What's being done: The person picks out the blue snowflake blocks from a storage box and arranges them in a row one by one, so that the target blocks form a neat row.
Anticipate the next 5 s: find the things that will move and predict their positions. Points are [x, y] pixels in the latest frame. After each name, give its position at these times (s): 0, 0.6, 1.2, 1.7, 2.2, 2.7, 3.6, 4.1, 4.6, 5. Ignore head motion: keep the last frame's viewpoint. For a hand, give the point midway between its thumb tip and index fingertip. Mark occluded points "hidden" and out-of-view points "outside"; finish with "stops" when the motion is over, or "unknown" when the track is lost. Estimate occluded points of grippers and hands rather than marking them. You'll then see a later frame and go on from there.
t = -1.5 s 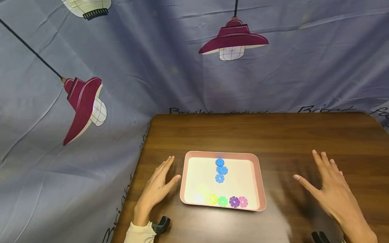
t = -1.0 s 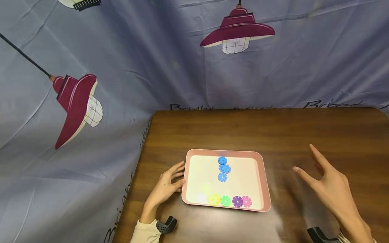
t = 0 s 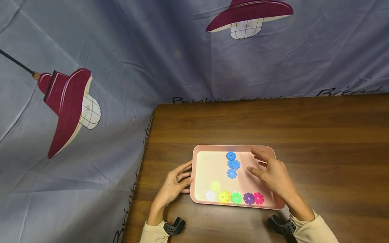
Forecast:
blue snowflake block: [235, 165] [235, 165] [236, 164] [235, 164] [239, 163] [276, 153] [296, 162] stops
right hand: [254, 159] [243, 163] [238, 163] [237, 162] [242, 160] [277, 151] [299, 159] [296, 162] [296, 162] [300, 152]

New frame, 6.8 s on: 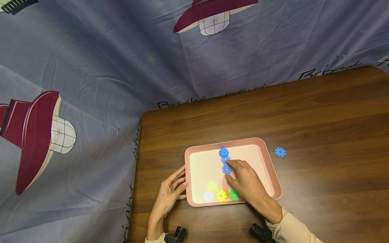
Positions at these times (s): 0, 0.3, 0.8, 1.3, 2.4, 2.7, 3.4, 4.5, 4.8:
blue snowflake block: [227, 169] [226, 169] [226, 169] [226, 169] [232, 165] [246, 155] [297, 145] [296, 152] [295, 151]
right hand: [231, 169] [230, 170] [228, 169] [228, 169] [235, 164] [250, 153] [301, 143] [301, 149] [294, 142]

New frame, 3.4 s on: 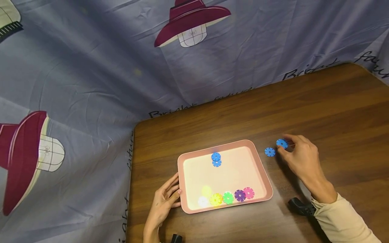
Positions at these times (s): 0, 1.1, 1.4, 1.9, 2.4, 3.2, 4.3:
right hand: [286, 141] [287, 147] [279, 141] [246, 146] [227, 152] [219, 155] [218, 156]

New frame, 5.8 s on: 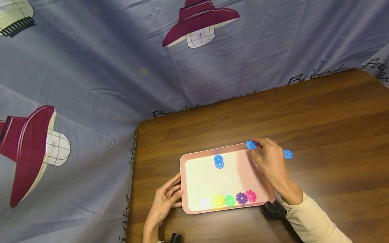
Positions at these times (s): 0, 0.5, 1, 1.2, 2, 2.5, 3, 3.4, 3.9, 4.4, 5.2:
blue snowflake block: [251, 145] [271, 144] [297, 146] [300, 147] [300, 151] stops
right hand: [257, 145] [276, 144] [303, 145] [306, 146] [306, 151] [307, 152] [307, 151] [306, 141] [280, 133] [254, 136] [233, 148]

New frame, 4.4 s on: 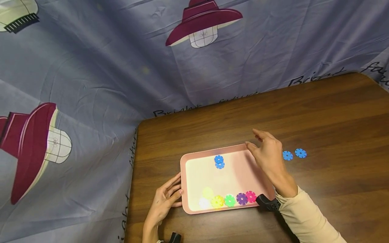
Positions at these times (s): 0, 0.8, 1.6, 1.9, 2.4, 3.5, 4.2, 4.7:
blue snowflake block: [219, 159] [219, 159] [219, 159] [219, 159] [219, 159] [218, 160] [227, 153] [242, 147]
right hand: [255, 137] [234, 149] [225, 156] [224, 158] [222, 158] [221, 159] [231, 153] [248, 147]

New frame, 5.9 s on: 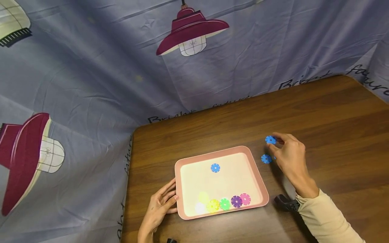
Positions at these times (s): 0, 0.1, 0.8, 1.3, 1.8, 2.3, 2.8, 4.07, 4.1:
blue snowflake block: [270, 140] [274, 140] [304, 143] [307, 149] stops
right hand: [275, 140] [280, 139] [309, 142] [314, 148] [313, 150] [312, 151] [309, 144] [241, 148] [239, 149]

